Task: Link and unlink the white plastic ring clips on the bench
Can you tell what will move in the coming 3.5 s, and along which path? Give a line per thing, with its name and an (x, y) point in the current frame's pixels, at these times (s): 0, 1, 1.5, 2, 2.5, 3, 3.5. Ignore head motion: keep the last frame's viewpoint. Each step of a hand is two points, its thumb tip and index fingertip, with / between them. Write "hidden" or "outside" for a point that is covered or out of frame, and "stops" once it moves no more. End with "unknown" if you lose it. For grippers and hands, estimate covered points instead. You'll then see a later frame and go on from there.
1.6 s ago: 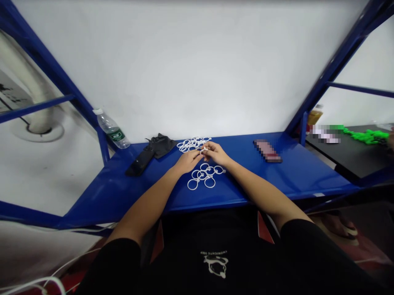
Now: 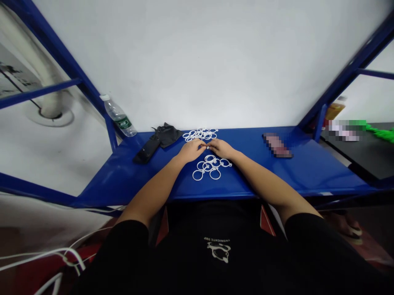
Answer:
white plastic ring clip: hidden hidden hidden (193, 140) (207, 142) (209, 148) (209, 149)
left hand: (204, 147)/(206, 147) (207, 148)/(204, 153) (202, 142)/(201, 138) (192, 140)/(194, 136) (205, 141)/(208, 140) (208, 146)/(208, 146) (207, 146)/(208, 148)

